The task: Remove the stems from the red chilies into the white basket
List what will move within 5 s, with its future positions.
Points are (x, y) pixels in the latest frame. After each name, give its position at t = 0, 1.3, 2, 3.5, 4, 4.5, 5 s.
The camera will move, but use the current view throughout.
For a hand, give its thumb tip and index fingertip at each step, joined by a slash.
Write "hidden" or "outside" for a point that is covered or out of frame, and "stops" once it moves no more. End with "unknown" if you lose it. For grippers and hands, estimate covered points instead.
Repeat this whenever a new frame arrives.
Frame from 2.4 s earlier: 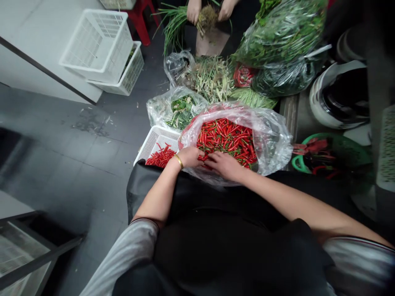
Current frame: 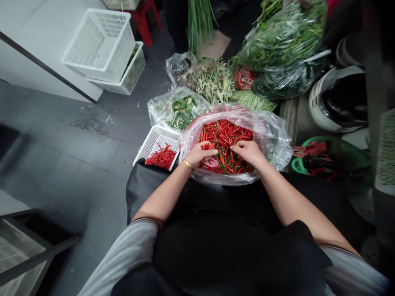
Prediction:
handful of red chilies: (208, 147) (210, 149) (210, 150) (209, 151) (198, 149) (207, 147) (199, 144)
left hand: (220, 153)/(213, 151) (221, 153)/(213, 151) (223, 157)/(215, 154) (221, 156)/(215, 153) (206, 146)/(205, 144) (218, 152)/(213, 145) (210, 150)/(205, 144)
right hand: (225, 148)/(231, 154) (220, 151)/(222, 155) (218, 146)/(221, 149) (221, 153)/(224, 161) (238, 146)/(242, 140) (215, 155)/(217, 156) (217, 157)/(219, 156)

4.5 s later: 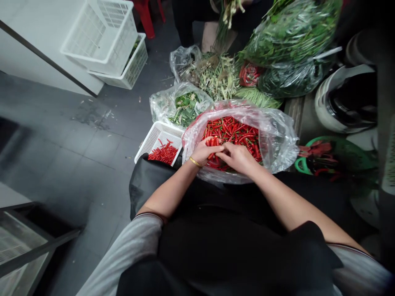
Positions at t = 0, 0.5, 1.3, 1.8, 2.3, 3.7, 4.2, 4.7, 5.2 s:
handful of red chilies: (213, 143) (204, 140) hidden hidden hidden hidden hidden hidden hidden
handful of red chilies: hidden hidden hidden (223, 151) hidden hidden (220, 154) (218, 151) (228, 137)
left hand: (224, 148)/(218, 141) (215, 146)/(210, 140) (165, 131)/(156, 121) (235, 156)/(228, 159) (222, 147)/(223, 148) unknown
right hand: (220, 151)/(222, 153) (221, 154)/(223, 153) (229, 162)/(230, 162) (228, 149)/(231, 154) (237, 152)/(240, 152) (232, 147)/(231, 143) (225, 151)/(227, 162) (235, 141)/(240, 141) (234, 147)/(234, 148)

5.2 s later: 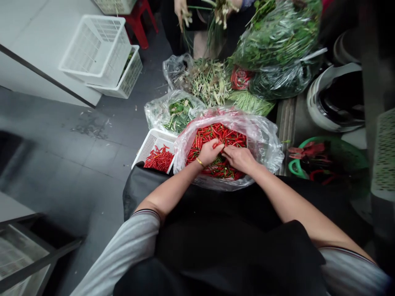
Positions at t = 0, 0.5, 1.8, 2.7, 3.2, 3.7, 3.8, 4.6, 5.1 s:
handful of red chilies: (216, 145) (199, 151) (209, 154) (209, 159) (199, 152) (205, 153) (206, 155) (192, 150) (200, 151)
left hand: (227, 143)/(217, 148) (207, 147)/(207, 147) (224, 164)/(211, 162) (213, 161)/(212, 161) (207, 156)/(208, 156) (215, 158)/(206, 156) (219, 163)/(208, 160) (202, 156)/(198, 153) (212, 156)/(205, 155)
right hand: (224, 153)/(225, 154) (221, 147)/(223, 148) (214, 157)/(216, 160) (216, 160)/(220, 162) (216, 161)/(217, 166) (216, 159)/(219, 161) (214, 154)/(218, 160) (214, 157)/(219, 157) (216, 163)/(218, 160)

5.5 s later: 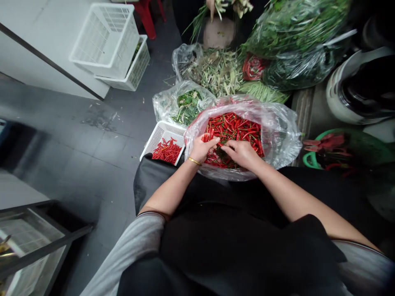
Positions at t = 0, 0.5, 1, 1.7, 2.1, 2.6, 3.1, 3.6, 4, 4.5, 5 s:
handful of red chilies: (207, 137) (208, 135) (204, 140) (213, 144) (210, 140) (219, 144) (219, 147) (203, 141) (213, 140) (217, 147) (209, 143)
left hand: (222, 137)/(214, 140) (219, 136)/(216, 138) (217, 137)/(207, 142) (224, 146)/(219, 150) (223, 140)/(216, 144) (228, 151)/(221, 144) (230, 156)/(224, 150) (215, 143)/(213, 139) (220, 147)/(216, 144) (219, 152)/(216, 149) (222, 147)/(217, 145)
right hand: (221, 147)/(223, 153) (209, 160)/(208, 151) (238, 143)/(240, 146) (232, 142)/(234, 153) (229, 142)/(234, 142) (226, 142)/(230, 145) (225, 143)/(230, 150) (226, 152)/(227, 151) (227, 149)/(229, 149) (225, 152)/(226, 148) (231, 144)/(229, 151)

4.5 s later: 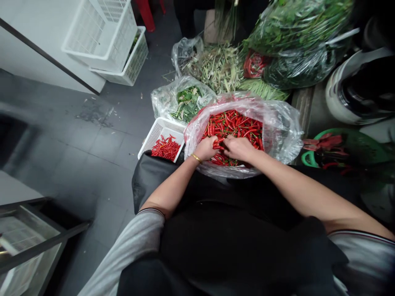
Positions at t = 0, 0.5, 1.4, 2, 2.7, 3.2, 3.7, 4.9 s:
handful of red chilies: (217, 144) (210, 140) (214, 140) (202, 137) (208, 136) (215, 140) (212, 140) (157, 127)
left hand: (219, 150)/(216, 146) (224, 144)/(218, 142) (225, 148)/(221, 142) (214, 139)/(217, 133) (220, 139)/(213, 138) (227, 143)/(220, 140) (224, 144)/(216, 143) (165, 134)/(161, 129)
right hand: (224, 149)/(226, 145) (233, 141)/(230, 149) (229, 144)/(230, 146) (224, 145)/(223, 146) (227, 147)/(228, 143) (225, 138)/(226, 141) (233, 152)/(233, 152) (223, 149)/(226, 150)

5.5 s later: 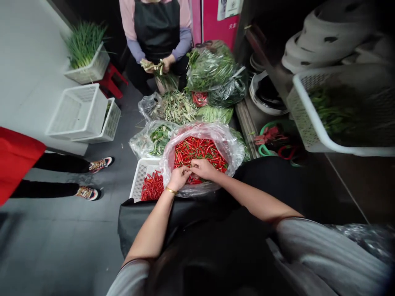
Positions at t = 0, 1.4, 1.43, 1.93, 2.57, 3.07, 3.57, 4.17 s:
left hand: (191, 173)/(192, 174) (195, 195)/(196, 194) (195, 197)/(196, 195) (173, 181)/(174, 179) (164, 180)/(166, 179) (172, 173)/(173, 172) (165, 162)/(166, 163) (180, 187)/(183, 186)
right hand: (191, 170)/(194, 171) (195, 189)/(186, 181) (193, 190)/(185, 183) (207, 179)/(201, 167) (227, 163)/(225, 167) (239, 159)/(235, 161) unknown

